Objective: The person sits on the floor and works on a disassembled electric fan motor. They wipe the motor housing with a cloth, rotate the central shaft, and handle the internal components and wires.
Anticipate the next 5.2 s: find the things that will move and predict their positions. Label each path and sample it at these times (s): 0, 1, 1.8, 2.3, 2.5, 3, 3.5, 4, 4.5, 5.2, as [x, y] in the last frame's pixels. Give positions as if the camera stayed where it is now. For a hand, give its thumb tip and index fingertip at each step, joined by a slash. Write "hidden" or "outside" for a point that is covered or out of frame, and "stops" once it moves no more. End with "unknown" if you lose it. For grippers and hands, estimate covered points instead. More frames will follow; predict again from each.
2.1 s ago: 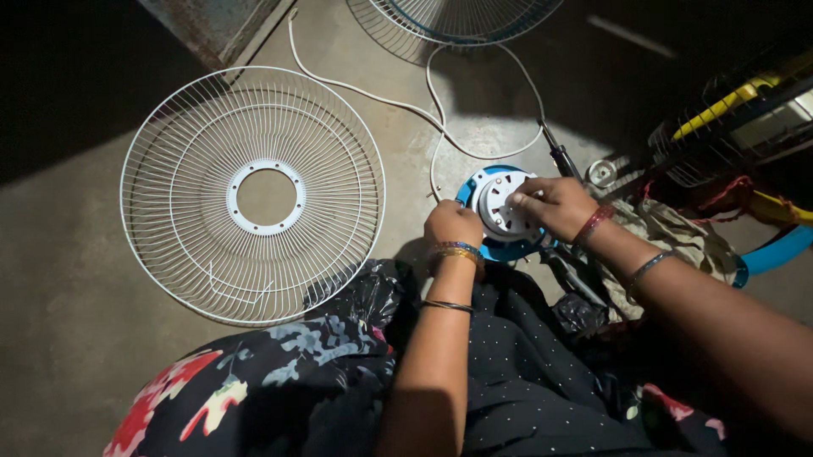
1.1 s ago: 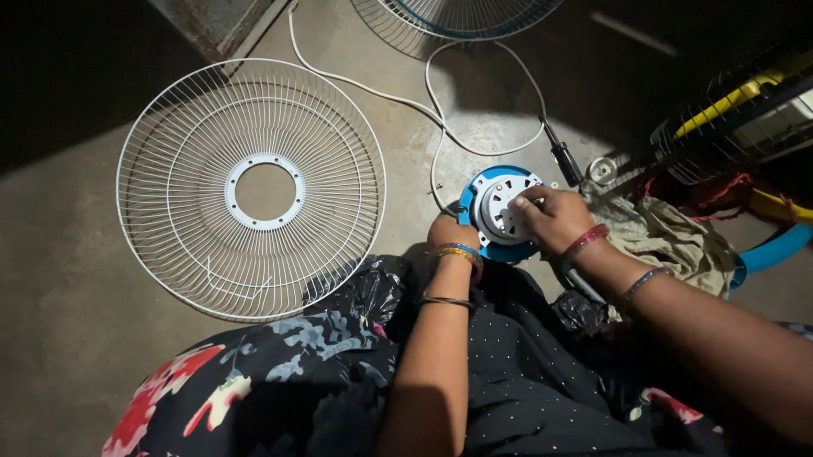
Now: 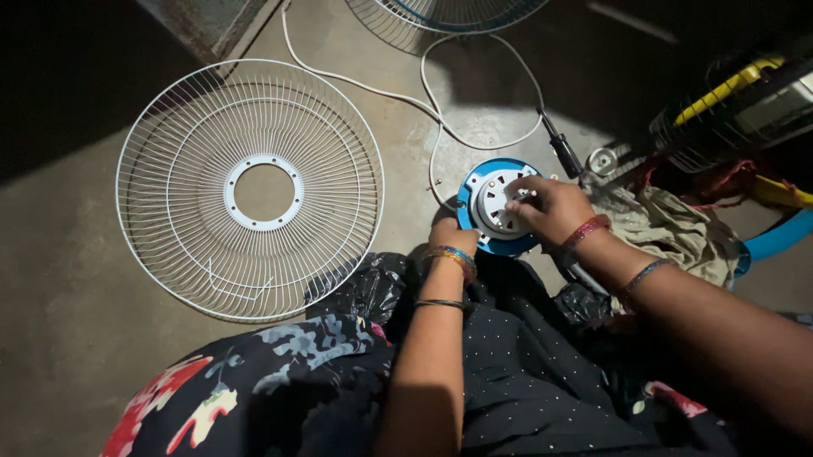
left hand: [476, 231]/[472, 231] [471, 221]/[477, 232] [470, 227]/[472, 237] stops
right hand: [511, 207]/[514, 190] [514, 197]/[523, 198] [518, 211]/[514, 190] [521, 271]/[528, 232] [520, 263]/[526, 229] [521, 253]/[519, 235] [525, 253]/[522, 235] [524, 244]/[537, 233] [521, 242]/[534, 239] [518, 241]/[532, 240]

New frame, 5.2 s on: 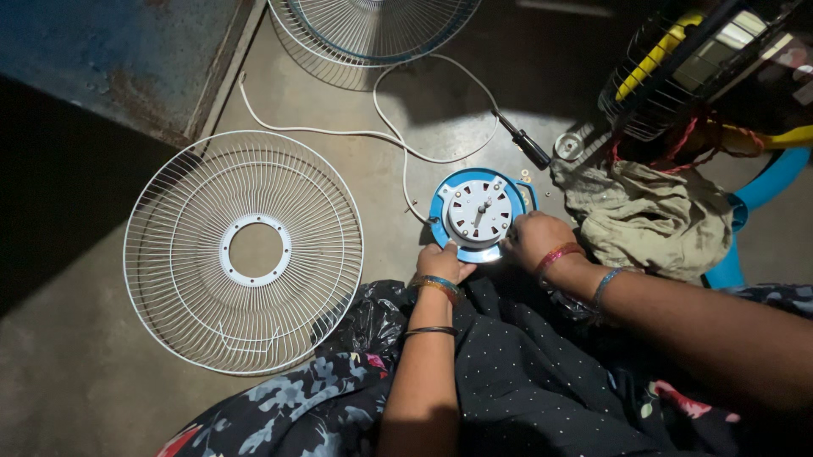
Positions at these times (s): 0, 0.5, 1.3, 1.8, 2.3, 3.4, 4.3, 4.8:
left hand: [453, 239]/[459, 247] [452, 239]/[457, 245] [452, 238]/[457, 243] [443, 240]/[448, 233] [445, 240]/[446, 235] stops
right hand: [504, 242]/[519, 237] [503, 242]/[518, 235] [503, 244]/[519, 236] [521, 226]/[539, 216] [509, 235]/[542, 203] [508, 236]/[540, 211] [479, 245]/[470, 173] [485, 244]/[476, 179]

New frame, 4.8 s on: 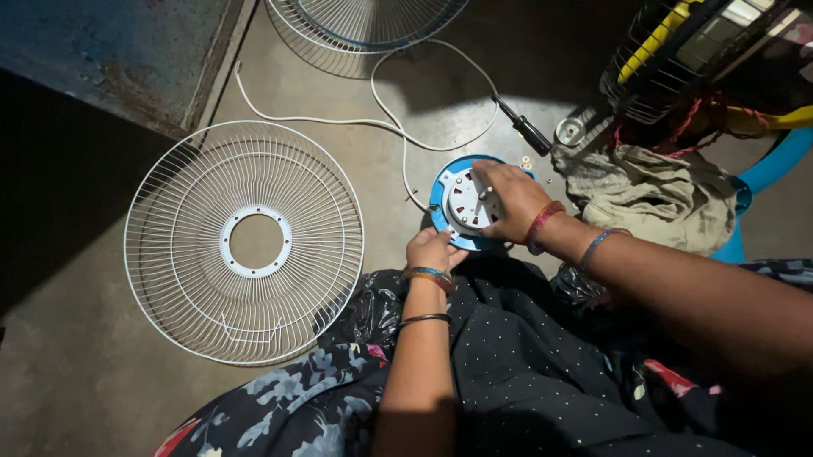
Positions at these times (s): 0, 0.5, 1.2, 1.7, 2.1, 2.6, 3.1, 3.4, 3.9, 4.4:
left hand: [446, 229]/[451, 227] [445, 229]/[449, 225] [444, 229]/[450, 225] [444, 229]/[449, 224] [448, 225]/[452, 222] [449, 224]/[452, 223] [453, 229]/[454, 226] [455, 230]/[457, 224] [442, 230]/[448, 227] [431, 221]/[427, 211]
right hand: [485, 231]/[476, 166] [485, 231]/[478, 169] [486, 233]/[476, 169] [485, 234]/[476, 170] [485, 233]/[475, 166] [527, 173]/[532, 160] [509, 173]/[513, 172] [509, 173]/[512, 173] [501, 184]/[507, 187] [508, 192]/[513, 198]

